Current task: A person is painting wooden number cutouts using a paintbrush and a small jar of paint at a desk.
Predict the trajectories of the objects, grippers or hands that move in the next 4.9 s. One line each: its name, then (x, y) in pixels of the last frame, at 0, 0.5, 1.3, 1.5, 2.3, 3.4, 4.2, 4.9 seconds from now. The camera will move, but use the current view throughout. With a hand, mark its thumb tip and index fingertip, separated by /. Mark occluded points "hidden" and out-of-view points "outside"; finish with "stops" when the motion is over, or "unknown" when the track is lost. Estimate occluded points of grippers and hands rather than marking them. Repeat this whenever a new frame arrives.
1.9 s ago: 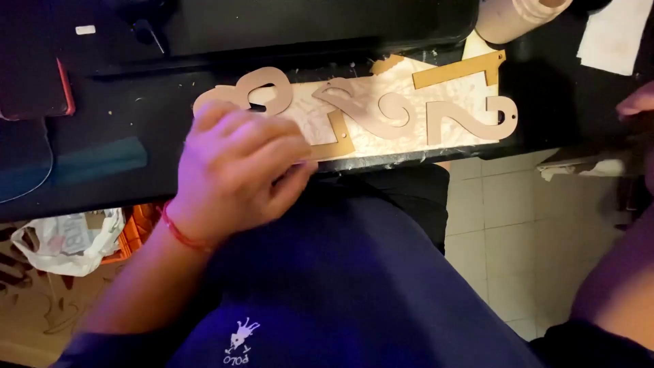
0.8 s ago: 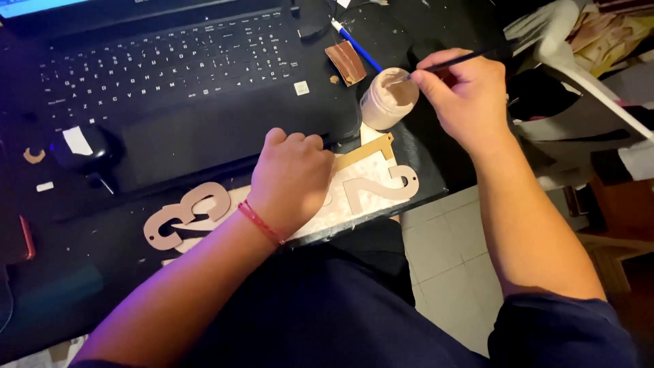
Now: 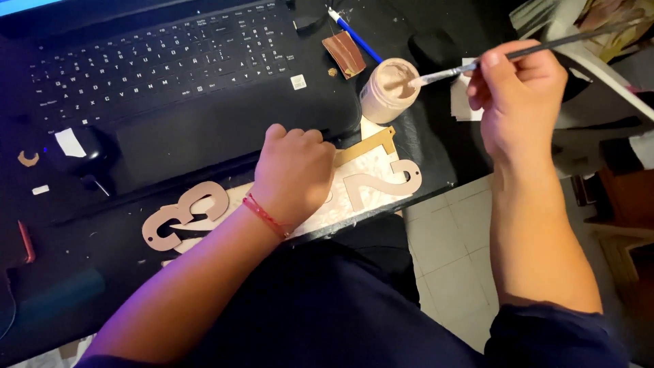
black-handled paintbrush: (521, 52) (531, 150) (576, 229) (599, 269) (644, 330) outside outside (618, 331)
wooden number 1 cutout: (365, 146) (370, 146) (417, 158) (439, 179) (450, 218) (441, 220) (436, 232) (435, 234)
left hand: (315, 168)/(316, 177) (332, 159)/(329, 168) (384, 191)/(378, 196) (404, 224)/(397, 226) (407, 269)/(398, 276) (401, 275)/(389, 282) (397, 287)/(383, 298) (395, 288)/(383, 298)
right hand: (489, 53)/(488, 64) (524, 146)/(534, 144) (568, 230)/(584, 222) (579, 271)/(615, 261) (590, 302)/(642, 323) (519, 332)/(557, 355) outside (548, 292)/(599, 314)

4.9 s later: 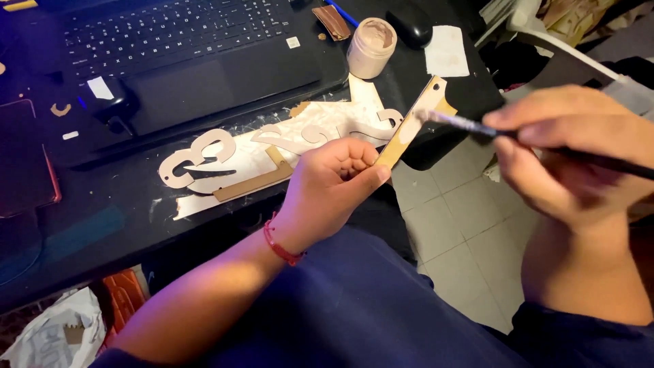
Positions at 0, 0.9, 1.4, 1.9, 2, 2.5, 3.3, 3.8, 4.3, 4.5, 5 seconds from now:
black-handled paintbrush: (552, 145) (554, 127) (553, 126) (556, 143) (558, 143) (550, 145) (571, 186) (577, 249) (531, 164) (506, 113) (529, 53)
wooden number 1 cutout: (413, 122) (410, 123) (406, 120) (401, 119) (403, 119) (399, 121) (412, 132) (347, 123) (327, 101) (307, 83) (241, 88)
left hand: (384, 171)/(374, 179) (382, 171)/(374, 178) (380, 169)/(372, 176) (375, 168)/(369, 174) (376, 168)/(369, 174) (372, 171)/(368, 176) (384, 177)/(368, 186) (338, 162)/(334, 155) (319, 142)/(315, 138) (304, 124)/(298, 119) (255, 124)/(251, 143)
right hand: (501, 135)/(537, 136) (523, 115)/(558, 118) (516, 122)/(557, 120) (524, 135)/(562, 141) (525, 134)/(560, 141) (515, 133)/(553, 140) (526, 173)/(557, 178) (549, 214)/(560, 216) (499, 143)/(519, 136) (479, 101)/(499, 85) (504, 34)/(514, 29)

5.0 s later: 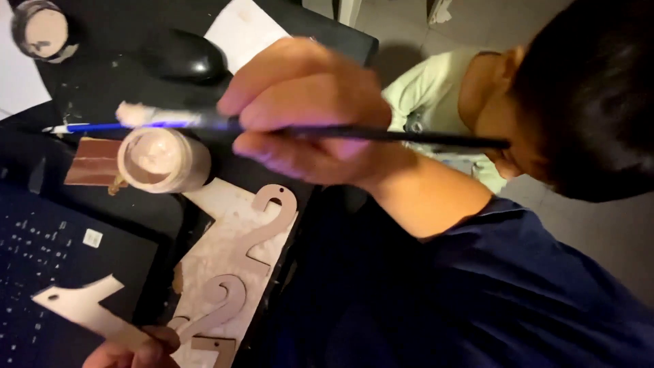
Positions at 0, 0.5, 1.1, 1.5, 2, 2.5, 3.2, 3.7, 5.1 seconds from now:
black-handled paintbrush: (307, 131) (447, 86) (468, 136) (405, 276) outside outside outside outside outside
wooden number 1 cutout: (100, 321) (124, 307) (265, 220) (249, 278) (228, 326) (225, 358) outside outside outside
left hand: (152, 333)/(171, 338) (205, 303)/(211, 305) (281, 270)/(272, 280) (266, 326)/(263, 345) (252, 366)/outside outside outside outside outside
right hand: (241, 148)/(247, 125) (375, 102)/(382, 84) (492, 144)/(486, 128) (361, 282)/(367, 258) outside/(371, 349) outside outside outside outside

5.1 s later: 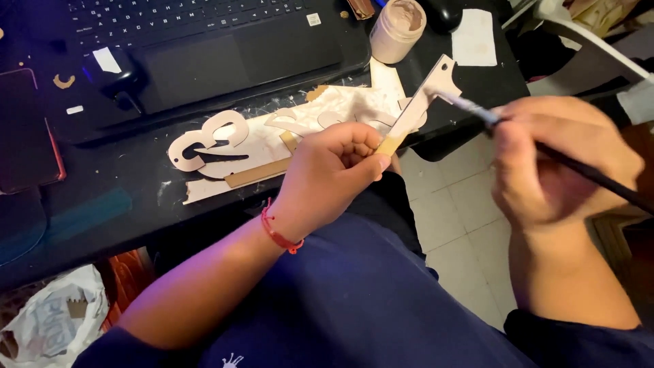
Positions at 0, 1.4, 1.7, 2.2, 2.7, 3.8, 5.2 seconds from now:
black-handled paintbrush: (536, 145) (584, 119) (541, 134) (595, 78) (501, 154) (472, 177) (498, 203)
wooden number 1 cutout: (414, 108) (414, 112) (414, 116) (413, 119) (415, 106) (378, 154) (362, 139)
left hand: (384, 162)/(386, 162) (382, 167)/(385, 166) (379, 171)/(383, 171) (377, 173)/(378, 175) (389, 166)/(372, 115) (340, 152)/(369, 91) (335, 109)/(340, 81)
right hand: (512, 126)/(510, 128) (573, 108)/(566, 116) (520, 124)/(529, 127) (591, 78)/(596, 79) (474, 148)/(497, 145) (412, 184)/(449, 169) (477, 200)/(462, 186)

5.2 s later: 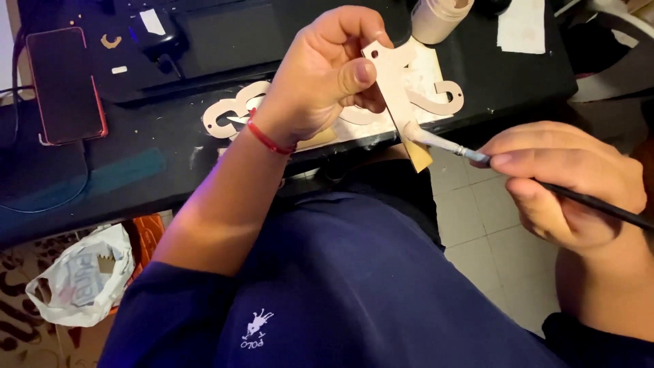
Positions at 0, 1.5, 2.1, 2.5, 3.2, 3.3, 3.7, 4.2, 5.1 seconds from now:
black-handled paintbrush: (536, 181) (527, 214) (508, 237) (506, 198) (478, 255) (501, 261) (484, 258) (527, 182) (488, 272)
wooden number 1 cutout: (398, 105) (378, 125) (380, 128) (384, 134) (374, 128) (376, 126) (372, 123) (375, 128) (372, 121)
left hand: (374, 69)/(380, 43) (355, 87)/(378, 68) (372, 90)/(385, 70) (377, 101)/(394, 81) (365, 95)/(383, 75) (363, 94)/(382, 72) (357, 87)/(374, 66) (358, 97)/(378, 71) (354, 85)/(371, 65)
right hand: (514, 176)/(498, 162) (516, 219)/(490, 199) (465, 230)/(462, 217) (456, 198)/(453, 186) (444, 245)/(443, 234) (462, 256)/(457, 240) (450, 247)/(448, 236) (549, 193)/(531, 168) (462, 268)/(476, 251)

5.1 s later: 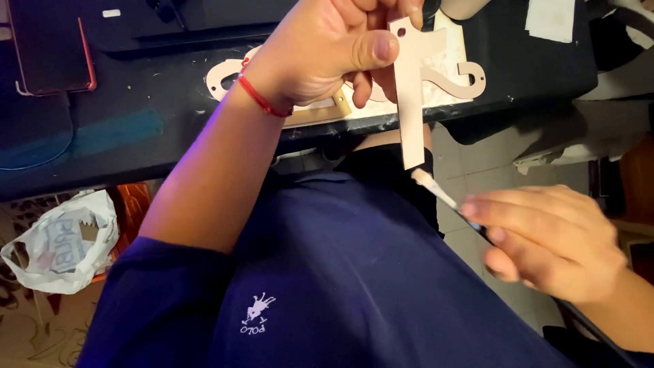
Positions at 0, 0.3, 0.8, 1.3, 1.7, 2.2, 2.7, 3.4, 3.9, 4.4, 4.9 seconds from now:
black-handled paintbrush: (516, 264) (518, 253) (508, 251) (521, 261) (515, 265) (520, 249) (539, 186) (512, 219) (590, 197) (592, 192) (559, 186)
wooden number 1 cutout: (409, 93) (408, 93) (408, 91) (399, 92) (394, 87) (390, 91) (389, 101) (386, 95) (467, 31) (480, 32) (472, 33)
left hand: (399, 48)/(413, 28) (396, 44)/(415, 28) (401, 44)/(421, 23) (388, 46)/(410, 24) (387, 41)/(405, 26) (381, 43)/(404, 23) (385, 57)/(408, 36) (380, 50)/(400, 31) (434, 31)/(427, 14) (430, 51)/(424, 39) (303, 9)/outside
right hand: (490, 258)/(502, 241) (490, 246)/(500, 224) (469, 239)/(468, 202) (497, 254)/(484, 212) (481, 269)/(498, 243) (505, 270)/(523, 239) (535, 211)/(543, 171) (484, 234)/(509, 216) (625, 191)/(607, 196) (627, 194)/(583, 192) (583, 181)/(565, 191)

